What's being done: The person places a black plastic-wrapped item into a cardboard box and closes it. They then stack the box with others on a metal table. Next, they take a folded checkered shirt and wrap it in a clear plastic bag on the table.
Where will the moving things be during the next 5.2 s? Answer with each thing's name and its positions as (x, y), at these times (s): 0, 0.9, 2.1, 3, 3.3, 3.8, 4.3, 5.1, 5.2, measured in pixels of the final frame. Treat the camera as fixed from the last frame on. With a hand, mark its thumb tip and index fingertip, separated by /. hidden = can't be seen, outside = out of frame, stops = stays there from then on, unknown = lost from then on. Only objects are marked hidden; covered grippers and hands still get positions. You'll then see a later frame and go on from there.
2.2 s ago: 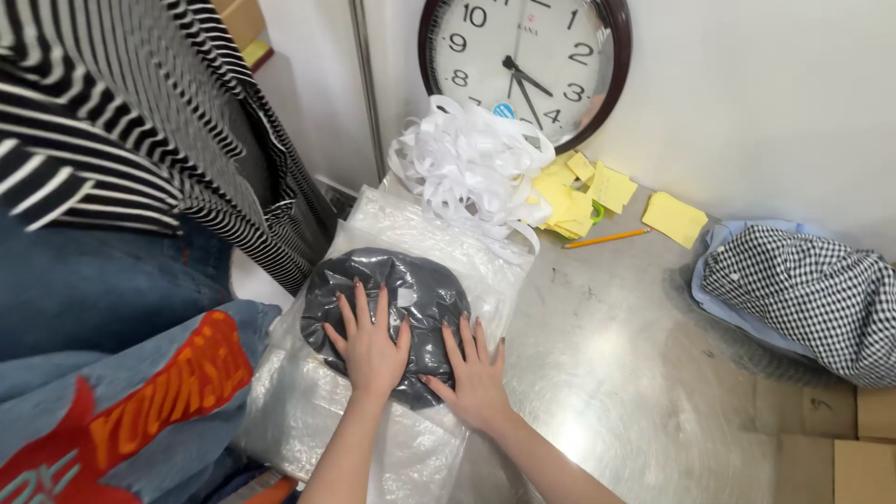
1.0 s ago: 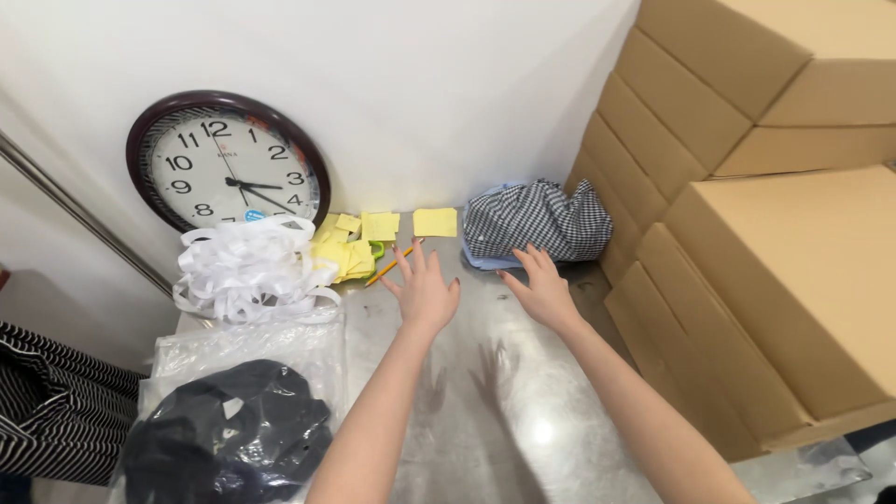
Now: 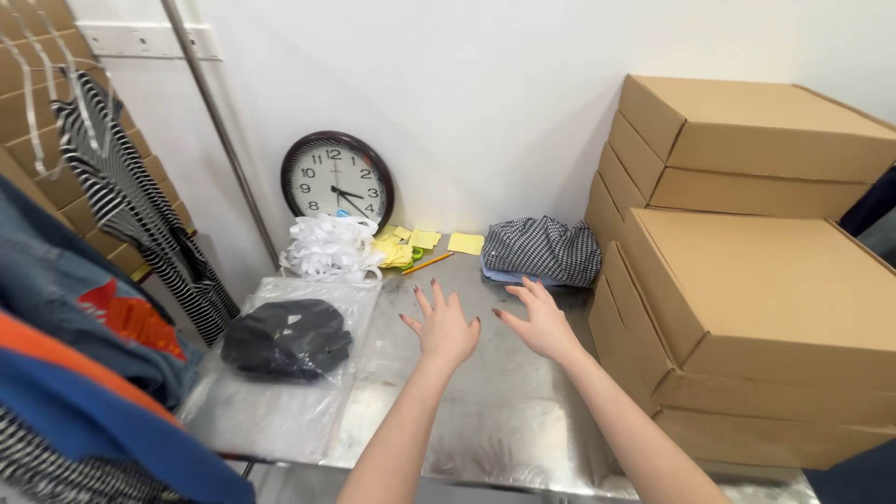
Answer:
brown cardboard mailer box: (749, 123) (749, 123) (749, 123) (737, 133) (763, 114) (823, 167) (883, 286) outside outside
left hand: (475, 322)/(454, 299) (717, 358)/(657, 313) (788, 183)/(736, 150) (744, 99)/(687, 120) (773, 92)/(748, 103) (817, 162)/(763, 156) (861, 359)/(755, 310) unknown
right hand: (498, 313)/(505, 290) (781, 394)/(786, 344) outside outside/(892, 115) outside outside outside unknown

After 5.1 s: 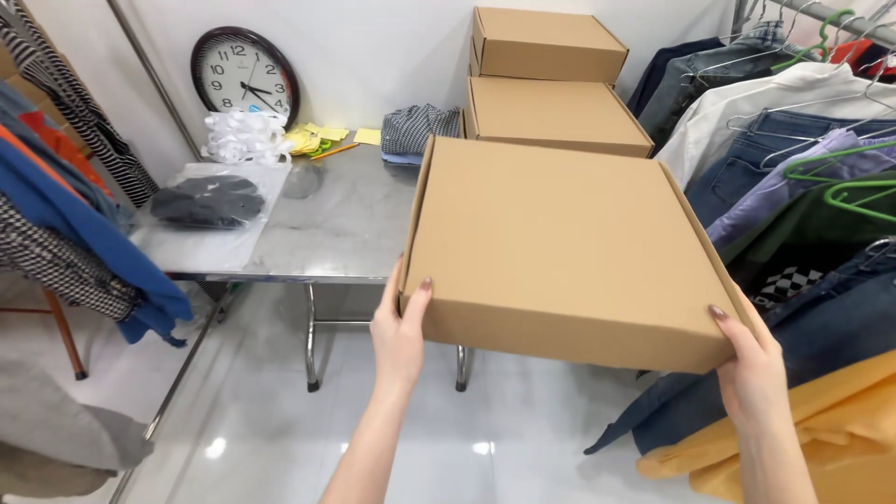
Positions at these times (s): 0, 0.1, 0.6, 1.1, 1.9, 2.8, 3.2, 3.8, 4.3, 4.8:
brown cardboard mailer box: (560, 249) (554, 273) (507, 389) (489, 473) (232, 437) (272, 276) (311, 207) (351, 162) stops
left hand: (426, 283)/(404, 258) (413, 309)/(394, 280) (356, 438)/(345, 392) outside outside/(56, 482) (158, 307)/(161, 298) (233, 224)/(229, 221) (284, 171)/(282, 171) (288, 180)/(292, 196) (286, 172)/(287, 187)
right hand: (716, 312)/(720, 283) (712, 341)/(716, 308) (678, 484)/(690, 433) outside/(666, 486) (364, 482)/(394, 431) (351, 295)/(374, 276) (366, 213)/(386, 204) (393, 169)/(412, 166) (397, 174)/(408, 191) (392, 164)/(402, 175)

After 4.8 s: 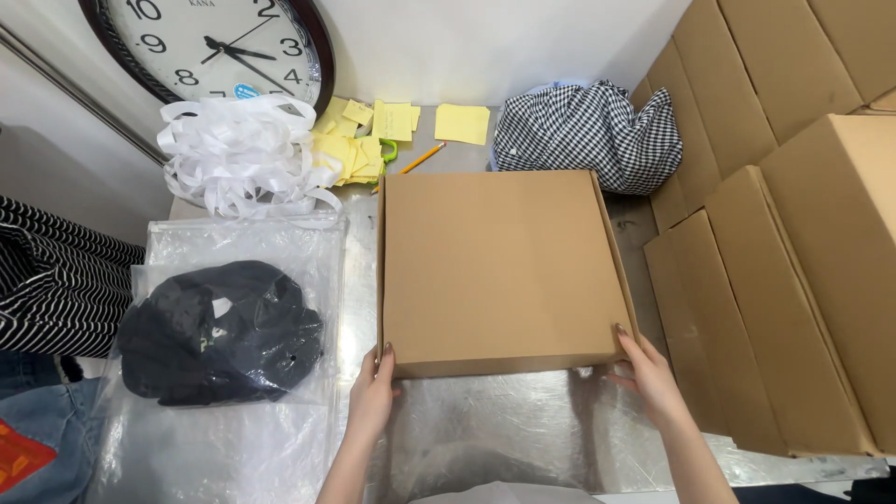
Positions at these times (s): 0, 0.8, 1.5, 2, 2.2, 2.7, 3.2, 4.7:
brown cardboard mailer box: (501, 270) (519, 264) (507, 191) (499, 168) (504, 162) (497, 168) stops
black item in clear plastic bag: (220, 333) (220, 333) (220, 333) (220, 333) (220, 333) (231, 341) (239, 341) (498, 267)
left hand: (388, 347)/(382, 343) (369, 261)/(352, 336) (379, 117)/(355, 99) (408, 123)/(373, 98) (391, 147)/(360, 124) (204, 381)/(183, 374) (183, 404)/(203, 396) (486, 310)/(488, 306)
right hand: (620, 331)/(617, 324) (757, 260)/(726, 250) (616, 131)/(712, 85) (597, 103)/(665, 62) (585, 118)/(639, 73) (320, 262)/(312, 245) (227, 294)/(260, 271) (526, 217)/(537, 211)

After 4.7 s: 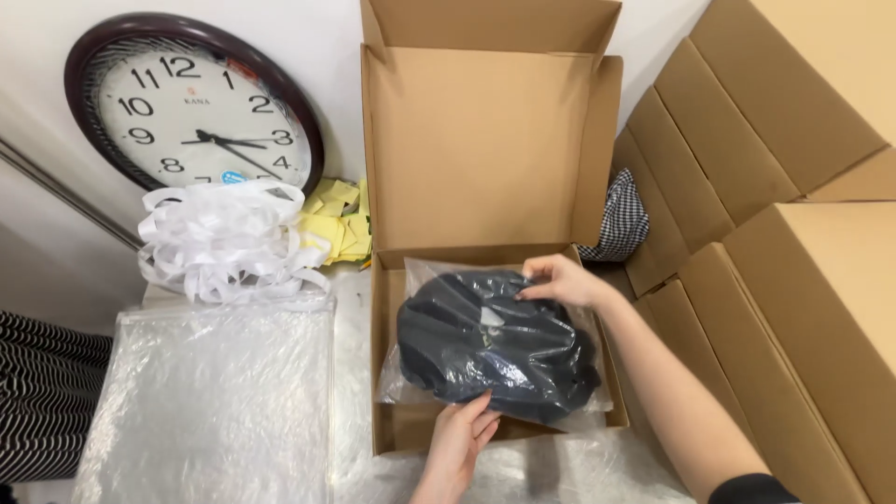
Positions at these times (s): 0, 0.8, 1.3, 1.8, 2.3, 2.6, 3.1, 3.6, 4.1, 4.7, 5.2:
brown cardboard mailer box: (490, 245) (490, 245) (490, 245) (490, 245) (488, 225) (495, 246) (522, 368) (501, 376) (495, 365) (533, 381) (541, 277)
black item in clear plastic bag: (496, 344) (479, 334) (480, 332) (481, 341) (481, 341) (481, 341) hidden hidden hidden hidden hidden
left hand: (490, 393)/(491, 387) (477, 331)/(465, 298) (475, 330)/(467, 299) (396, 181)/(343, 143) (371, 177)/(364, 199) (372, 221)/(371, 223) (398, 451)/(343, 382) outside/(401, 465) (388, 492)/(405, 464) (351, 425)/(393, 400) (342, 257)/(353, 290)
right hand: (520, 295)/(530, 290) (479, 320)/(502, 288) (479, 318)/(499, 288) (607, 175)/(655, 134) (608, 167)/(603, 192) (623, 226)/(614, 235) (663, 406)/(683, 363) (670, 503)/(633, 434) (635, 461)/(612, 443) (752, 382)/(703, 366) (736, 223)/(691, 229)

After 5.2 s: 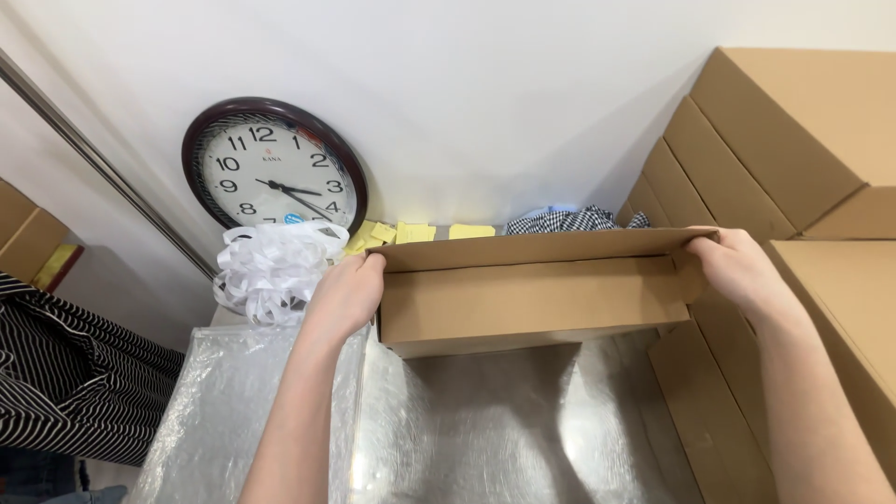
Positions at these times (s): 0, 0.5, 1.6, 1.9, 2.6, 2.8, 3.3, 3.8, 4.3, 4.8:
brown cardboard mailer box: (532, 291) (531, 279) (518, 281) (526, 313) (509, 392) (512, 393) (512, 393) (512, 393) (517, 397) (522, 427)
left hand: (368, 263)/(375, 291) (374, 245)/(379, 270) (407, 251)/(376, 238) (403, 310)/(375, 275) (432, 437)/(404, 417) (463, 447)/(438, 409) (474, 345)/(457, 316) (478, 450)/(465, 403) (421, 436)/(383, 415) (422, 480)/(407, 446)
right hand: (699, 246)/(666, 253) (689, 233)/(663, 247) (638, 262)/(664, 214) (660, 315)/(700, 260) (616, 438)/(644, 403) (560, 452)/(582, 412) (517, 342)/(532, 313) (553, 441)/(560, 395) (612, 421)/(654, 403) (642, 462)/(628, 445)

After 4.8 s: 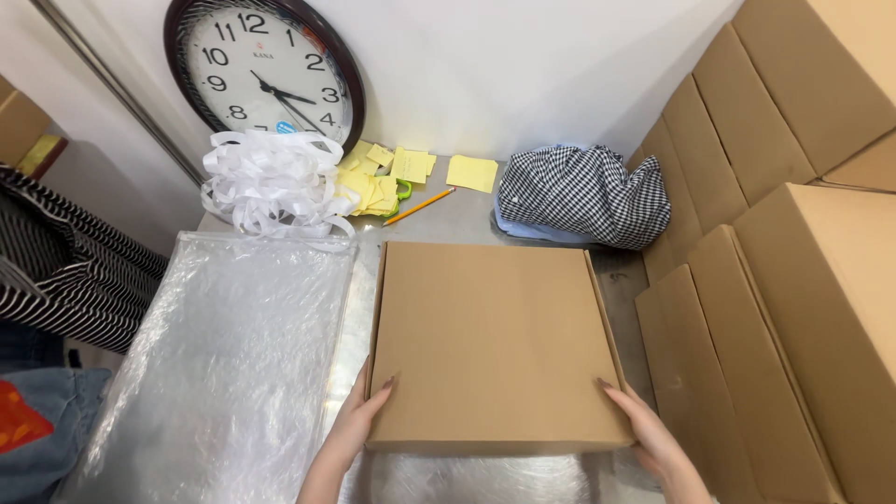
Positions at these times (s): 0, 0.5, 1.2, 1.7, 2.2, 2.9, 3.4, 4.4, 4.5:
brown cardboard mailer box: (494, 347) (498, 415) outside outside outside hidden hidden hidden hidden
left hand: (389, 380)/(380, 352) (367, 465)/(366, 415) outside outside unknown
right hand: (606, 388)/(596, 374) (635, 444)/(616, 423) outside outside unknown

